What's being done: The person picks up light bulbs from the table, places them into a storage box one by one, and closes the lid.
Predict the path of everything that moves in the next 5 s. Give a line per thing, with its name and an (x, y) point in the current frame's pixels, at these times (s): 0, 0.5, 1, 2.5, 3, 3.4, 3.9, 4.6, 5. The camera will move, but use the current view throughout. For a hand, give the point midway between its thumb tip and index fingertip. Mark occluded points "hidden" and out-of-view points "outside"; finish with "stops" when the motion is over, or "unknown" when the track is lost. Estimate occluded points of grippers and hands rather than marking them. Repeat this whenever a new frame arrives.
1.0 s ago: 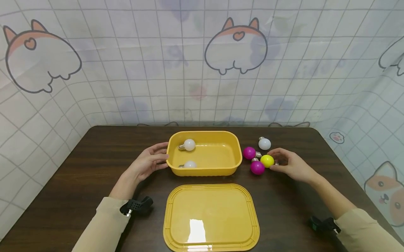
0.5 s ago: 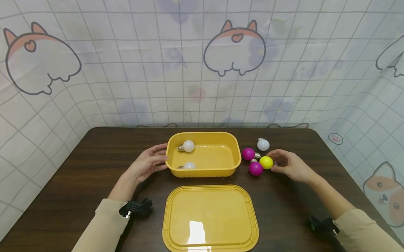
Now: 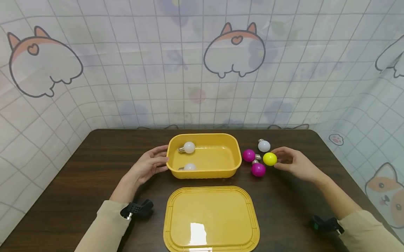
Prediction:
yellow light bulb: (270, 159) (268, 153) (260, 147) (230, 138) (215, 144) (207, 145) (199, 146) (190, 150) (187, 152)
right hand: (268, 158) (266, 153) (259, 148) (231, 140) (217, 143) (209, 145) (202, 146) (194, 149) (190, 151)

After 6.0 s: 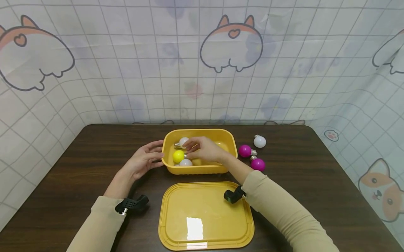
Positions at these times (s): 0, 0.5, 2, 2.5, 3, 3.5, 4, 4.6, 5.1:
right hand: (185, 151) (187, 150) (220, 136) (231, 134) (242, 133) (252, 133) (261, 135) (261, 135) (257, 136)

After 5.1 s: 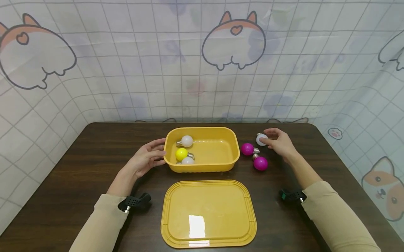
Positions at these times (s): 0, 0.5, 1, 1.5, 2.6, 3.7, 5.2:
white light bulb: (261, 139) (261, 139) (260, 139) (260, 139) (254, 136) (244, 136) (225, 137)
right hand: (259, 134) (257, 135) (256, 135) (257, 135) (251, 134) (242, 133) (223, 135)

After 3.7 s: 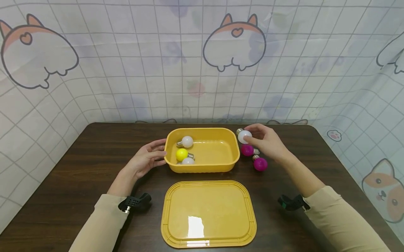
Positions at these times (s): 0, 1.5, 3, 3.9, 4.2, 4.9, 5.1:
white light bulb: (244, 137) (225, 138) (209, 137) (203, 141) (203, 142) stops
right hand: (242, 134) (224, 135) (208, 134) (202, 138) stops

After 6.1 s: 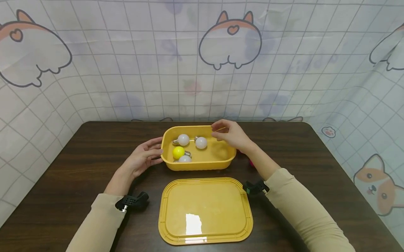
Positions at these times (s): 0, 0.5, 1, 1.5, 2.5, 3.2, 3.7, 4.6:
magenta light bulb: (245, 146) (245, 146) (245, 146) (245, 146) (247, 144) (247, 144) (247, 142) (245, 135)
right hand: (211, 131) (222, 128) (236, 131) (244, 136) (245, 142) (244, 143) (245, 140) (243, 134)

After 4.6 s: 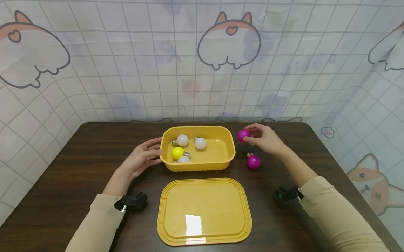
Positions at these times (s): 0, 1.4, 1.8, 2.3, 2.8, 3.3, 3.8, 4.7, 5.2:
magenta light bulb: (244, 136) (221, 129) (213, 131) (206, 134) (202, 140) (198, 142) (194, 145) (194, 156) (194, 156)
right hand: (242, 134) (220, 128) (212, 130) (205, 134) (201, 138) (198, 140) (195, 143) (211, 137) (224, 135)

